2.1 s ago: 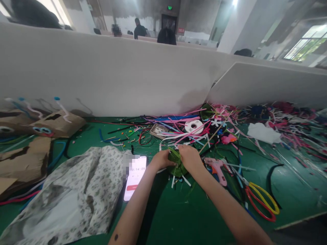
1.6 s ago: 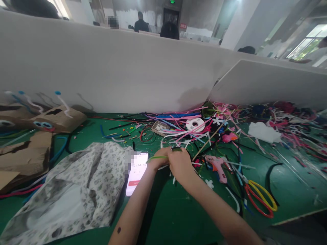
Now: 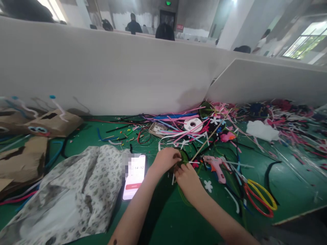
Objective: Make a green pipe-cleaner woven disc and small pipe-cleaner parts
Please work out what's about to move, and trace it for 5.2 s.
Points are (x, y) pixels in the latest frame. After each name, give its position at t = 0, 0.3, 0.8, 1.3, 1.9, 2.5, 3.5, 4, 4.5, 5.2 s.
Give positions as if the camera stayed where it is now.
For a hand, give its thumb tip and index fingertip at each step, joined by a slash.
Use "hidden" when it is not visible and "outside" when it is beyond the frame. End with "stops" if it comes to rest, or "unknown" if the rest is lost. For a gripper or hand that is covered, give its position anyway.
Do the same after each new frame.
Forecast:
left hand: (179, 159)/(180, 159) (174, 158)/(177, 159) (172, 159)/(173, 161) (177, 164)/(174, 160) (178, 159)/(176, 156) (178, 157)/(175, 157) (179, 158)/(174, 159) (177, 156)/(173, 157) (176, 154)/(174, 150) (180, 164)/(184, 155)
right hand: (178, 173)/(176, 173) (179, 175)/(176, 173) (190, 170)/(182, 170) (187, 152)/(182, 151) (181, 149)/(183, 144) (183, 148)/(185, 144) (182, 147)/(183, 147) (175, 146)/(175, 145) (169, 156)/(167, 155) (195, 166)/(186, 164)

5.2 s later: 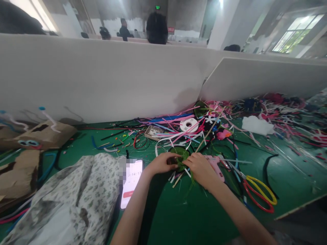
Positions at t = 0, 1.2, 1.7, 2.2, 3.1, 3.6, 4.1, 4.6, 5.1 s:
green woven pipe-cleaner disc with stem: (181, 161) (173, 160) (176, 159) (175, 156) (174, 155) (169, 155) (173, 160) (171, 154) (171, 156)
left hand: (178, 167)/(181, 157) (168, 161)/(169, 161) (170, 159)/(174, 154) (172, 157)/(173, 156) (172, 156)/(172, 156) (169, 154)/(170, 152) (170, 157)/(169, 154) (168, 160)/(167, 151) (165, 149)/(160, 154)
right hand: (193, 167)/(184, 166) (180, 158)/(176, 158) (182, 155)/(181, 152) (182, 147)/(179, 145) (180, 154)/(181, 151) (165, 153)/(165, 155) (171, 162)/(170, 157) (170, 157)/(170, 152) (171, 156)/(171, 157)

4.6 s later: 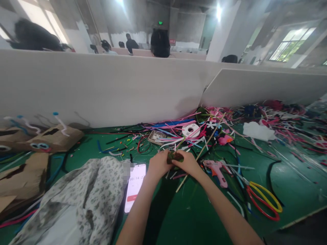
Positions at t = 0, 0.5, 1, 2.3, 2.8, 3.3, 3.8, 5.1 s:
green woven pipe-cleaner disc with stem: (174, 159) (174, 160) (183, 160) (192, 178) (192, 178) (195, 179) (195, 169) (189, 168)
left hand: (171, 164)/(170, 156) (168, 153)/(163, 158) (173, 148)/(180, 151) (182, 156)/(188, 163) (181, 153)/(187, 163) (187, 159)/(193, 164) (186, 153)/(192, 154) (178, 160)/(182, 148)
right hand: (173, 161)/(172, 156) (174, 160)/(174, 161) (181, 157)/(179, 156) (197, 174)/(187, 159) (193, 174)/(187, 154) (200, 177)/(189, 158) (211, 175)/(208, 169) (189, 164)/(192, 159)

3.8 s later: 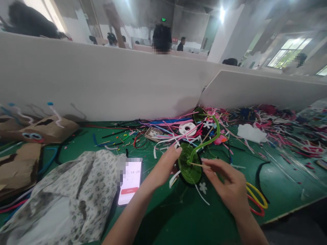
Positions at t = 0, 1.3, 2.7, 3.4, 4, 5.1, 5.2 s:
green woven pipe-cleaner disc with stem: (189, 164) (183, 163) (188, 167) (175, 157) (177, 171) (180, 159) (180, 160)
left hand: (181, 148)/(187, 150) (173, 154)/(178, 144) (177, 151)/(186, 150) unknown
right hand: (204, 170)/(202, 164) (184, 159)/(187, 154) (202, 163)/(188, 143) (202, 175)/(186, 174) (200, 151)/(197, 156) (201, 170)/(200, 161) (202, 168)/(204, 155)

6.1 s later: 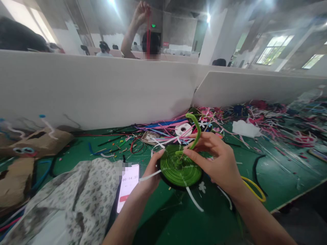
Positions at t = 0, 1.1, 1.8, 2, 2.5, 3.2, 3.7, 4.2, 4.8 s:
green woven pipe-cleaner disc with stem: (180, 167) (173, 161) (170, 158) (170, 158) (166, 161) (170, 159) (171, 160) (168, 160) (171, 159)
left hand: (164, 148)/(172, 152) (171, 164)/(170, 159) (169, 159)/(169, 160) (169, 158)/(168, 159) (166, 156)/(164, 155) (169, 159)/(170, 160) (170, 159)/(171, 161) (169, 158)/(166, 154) (170, 159)/(172, 153)
right hand: (186, 149)/(191, 138) (173, 157)/(170, 155) (168, 149)/(168, 147) (164, 147)/(165, 143) (154, 160)/(154, 158) (175, 152)/(171, 151) (170, 148)/(170, 147) (163, 163)/(161, 159) (180, 157)/(179, 159)

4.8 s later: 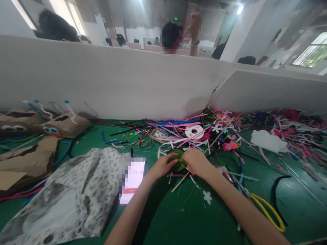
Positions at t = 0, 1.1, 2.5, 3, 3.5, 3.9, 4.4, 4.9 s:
left hand: (177, 161)/(180, 155) (179, 158)/(177, 156) (181, 156)/(182, 152) (181, 160)/(180, 158) (177, 156)/(177, 159) stops
right hand: (188, 161)/(186, 162) (173, 165)/(171, 166) (187, 164)/(187, 164) (189, 153)/(188, 154) (173, 159)/(172, 159) (188, 166)/(186, 164) (185, 165)/(182, 164) (186, 153)/(186, 153)

